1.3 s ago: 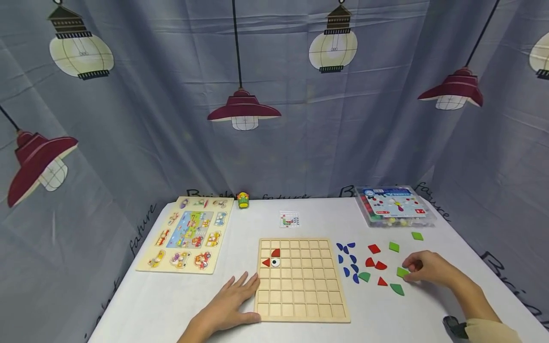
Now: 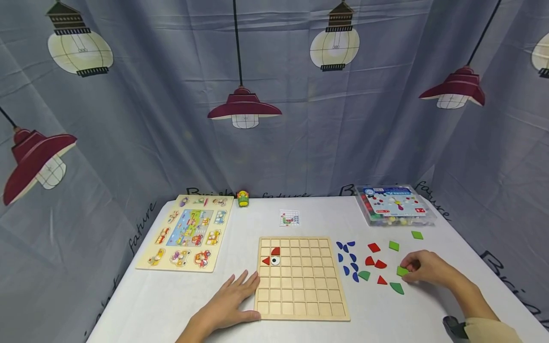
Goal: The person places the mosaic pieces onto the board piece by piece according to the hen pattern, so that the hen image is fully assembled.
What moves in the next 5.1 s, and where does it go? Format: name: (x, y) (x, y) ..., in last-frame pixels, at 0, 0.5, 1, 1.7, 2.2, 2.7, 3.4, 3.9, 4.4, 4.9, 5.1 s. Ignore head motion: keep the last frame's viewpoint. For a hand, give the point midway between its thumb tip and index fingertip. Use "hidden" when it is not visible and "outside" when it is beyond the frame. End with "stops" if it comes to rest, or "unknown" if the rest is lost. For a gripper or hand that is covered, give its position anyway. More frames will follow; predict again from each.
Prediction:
light green square tile: (402, 272) (399, 271) (383, 267) (349, 262) (325, 263) (305, 265) (283, 265) (275, 270) stops
right hand: (409, 276) (405, 275) (389, 272) (356, 267) (331, 267) (311, 269) (288, 269) (281, 274) stops

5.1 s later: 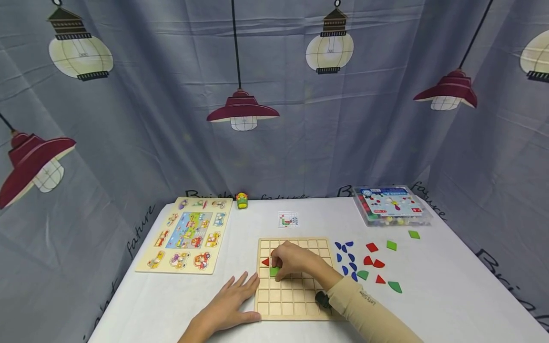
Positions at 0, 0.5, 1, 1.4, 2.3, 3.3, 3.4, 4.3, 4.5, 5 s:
light green square tile: (414, 234) (414, 234) (414, 234) (414, 234) hidden (412, 232) (412, 233) (410, 239) (407, 240) (379, 242)
right hand: (281, 277) (283, 275) (308, 267) (337, 260) (405, 242) (421, 237) (422, 237) (415, 243) (411, 243) (384, 245)

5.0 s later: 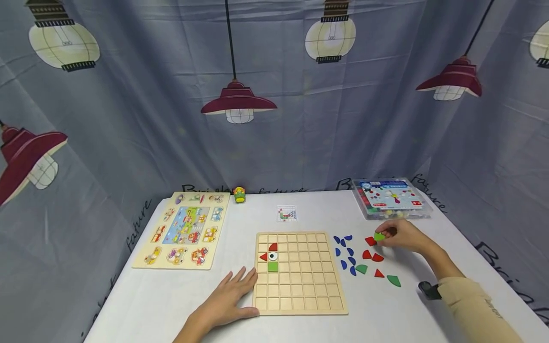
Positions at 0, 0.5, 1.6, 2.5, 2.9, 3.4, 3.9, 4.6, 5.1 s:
light green square tile: (379, 237) (352, 249) (300, 268) (274, 277) stops
right hand: (383, 240) (356, 251) (305, 272) (278, 282) (276, 282) (276, 284) (276, 283) (298, 266) (340, 273)

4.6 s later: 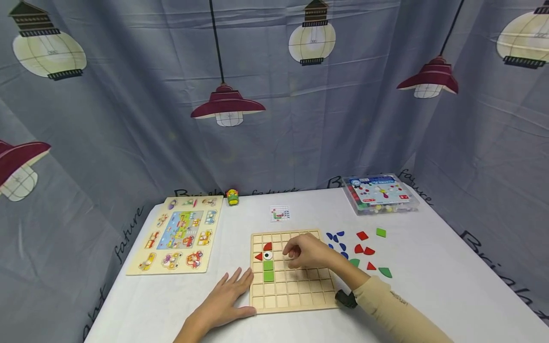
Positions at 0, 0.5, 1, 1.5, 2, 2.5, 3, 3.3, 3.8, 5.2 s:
dark green quarter-circle tile: (385, 272) (385, 272) (385, 272) (385, 272) (385, 271) (384, 270) (380, 269) (372, 266) (347, 269) (272, 285)
right hand: (293, 263) (333, 268) (375, 269) (393, 275) (393, 276) (393, 275) (388, 274) (380, 272) (355, 274) (280, 291)

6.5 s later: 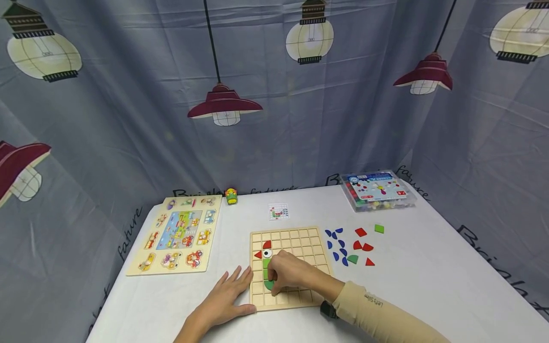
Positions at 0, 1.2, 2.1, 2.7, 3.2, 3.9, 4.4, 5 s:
light green square tile: (379, 229) (379, 229) hidden hidden (379, 228) (379, 229) (376, 233) (355, 241)
right hand: (277, 292) (296, 278) (356, 247) (379, 232) (386, 231) (386, 232) (381, 237) (361, 245)

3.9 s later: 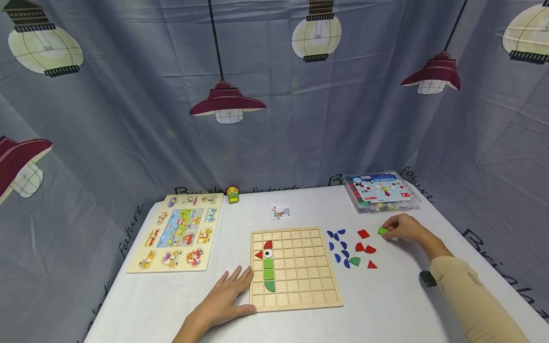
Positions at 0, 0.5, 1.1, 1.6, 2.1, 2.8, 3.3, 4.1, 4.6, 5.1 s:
light green square tile: (383, 232) (379, 236) (357, 243) (332, 249) (307, 261) (289, 277) (284, 284) stops
right hand: (390, 234) (385, 239) (363, 247) (339, 252) (313, 266) (296, 282) (289, 289) (287, 291) (288, 292) (300, 281)

